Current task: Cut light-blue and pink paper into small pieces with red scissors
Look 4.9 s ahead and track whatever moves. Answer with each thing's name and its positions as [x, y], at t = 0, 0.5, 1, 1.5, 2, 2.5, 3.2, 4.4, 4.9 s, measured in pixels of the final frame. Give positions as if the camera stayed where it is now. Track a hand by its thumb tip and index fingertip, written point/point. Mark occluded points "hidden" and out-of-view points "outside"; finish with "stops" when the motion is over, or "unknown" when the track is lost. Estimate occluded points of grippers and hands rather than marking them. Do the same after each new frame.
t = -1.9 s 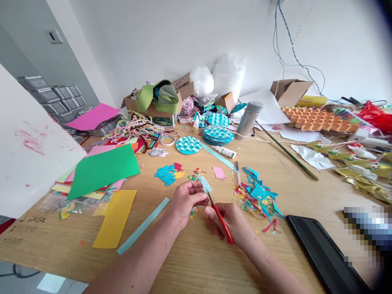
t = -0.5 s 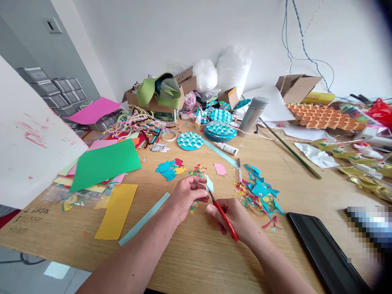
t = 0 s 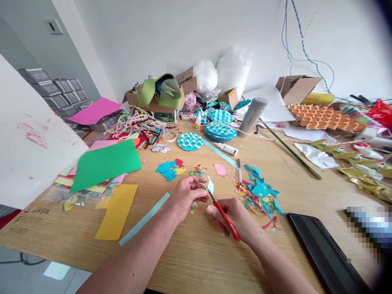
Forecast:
red-handled scissors: [224, 215] [224, 215] [225, 214] [226, 216] [229, 215] [230, 216] [224, 215] [233, 219] [232, 219]
left hand: [209, 193]/[207, 183] [211, 194]/[208, 183] [210, 193]/[207, 182] [212, 193]/[209, 182] [213, 195]/[212, 181] [214, 196]/[215, 185] [214, 189]/[210, 193] [212, 189]/[208, 190] [211, 188]/[208, 190]
right hand: [203, 210]/[217, 222] [204, 210]/[218, 222] [204, 210]/[218, 222] [204, 211]/[219, 224] [208, 212]/[222, 223] [209, 214]/[223, 225] [203, 207]/[213, 220] [216, 210]/[219, 231] [213, 213]/[218, 232]

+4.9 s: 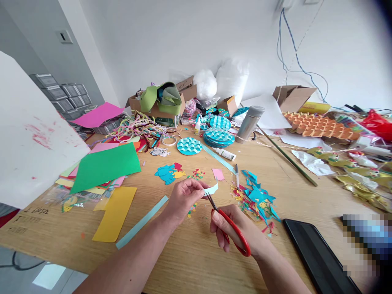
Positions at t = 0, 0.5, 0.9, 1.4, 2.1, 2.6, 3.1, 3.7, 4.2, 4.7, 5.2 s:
right hand: [208, 216]/[214, 235] [208, 216]/[215, 235] [207, 217]/[214, 234] [206, 214]/[214, 233] [203, 213]/[214, 230] [212, 207]/[214, 232] [210, 208]/[215, 232] [211, 207]/[215, 232] [206, 210]/[213, 230] [203, 211]/[215, 228] [203, 212]/[214, 228]

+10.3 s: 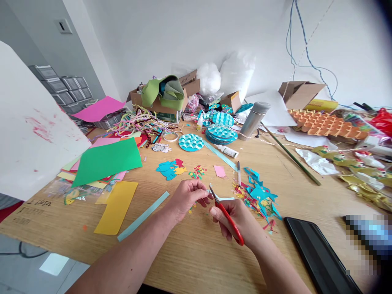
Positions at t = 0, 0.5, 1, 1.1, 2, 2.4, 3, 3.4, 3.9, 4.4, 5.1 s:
red-handled scissors: [226, 215] [240, 202] [236, 197] [238, 200] [251, 206] [212, 232] [233, 206] [236, 201] [237, 200] [240, 199] [222, 215]
light-blue paper strip: [226, 198] [226, 198] [229, 190] [231, 190] [228, 196] [208, 196] [198, 181] [203, 182] [195, 178] [197, 178] [190, 177]
left hand: [211, 193]/[208, 195] [212, 195]/[210, 195] [207, 195]/[204, 195] [203, 196]/[201, 197] [207, 187]/[208, 204] [216, 196]/[211, 203] [204, 177]/[205, 182] [215, 192]/[211, 196] [213, 189]/[209, 191] [213, 191]/[209, 193] [208, 186]/[204, 187]
right hand: [205, 213]/[219, 225] [222, 200]/[220, 189] [222, 191]/[224, 192] [223, 191]/[225, 190] [235, 194]/[236, 187] [209, 226]/[196, 216] [208, 201]/[214, 202] [210, 199]/[216, 201] [211, 198]/[216, 197] [217, 193]/[219, 195] [203, 203]/[207, 219]

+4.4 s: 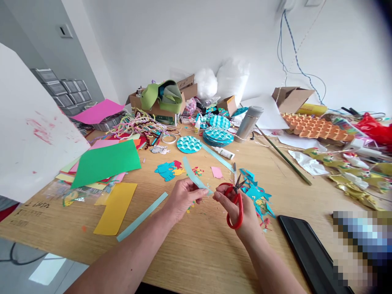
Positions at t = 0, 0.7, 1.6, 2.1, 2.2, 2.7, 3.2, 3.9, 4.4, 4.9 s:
red-handled scissors: [235, 198] [219, 213] [217, 211] stops
light-blue paper strip: [195, 178] [188, 177] [188, 179] [187, 180] [186, 180] [186, 180] [185, 181] [185, 181] [186, 180] [188, 177]
right hand: [214, 192]/[216, 194] [201, 202]/[205, 218] [201, 203]/[207, 220] stops

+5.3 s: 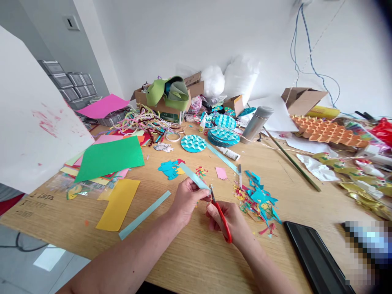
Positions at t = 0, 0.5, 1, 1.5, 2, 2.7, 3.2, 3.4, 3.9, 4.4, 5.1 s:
light-blue paper strip: [194, 177] [198, 177] [199, 177] [202, 177] [204, 178] [208, 179] [208, 180] [208, 180] [209, 181] stops

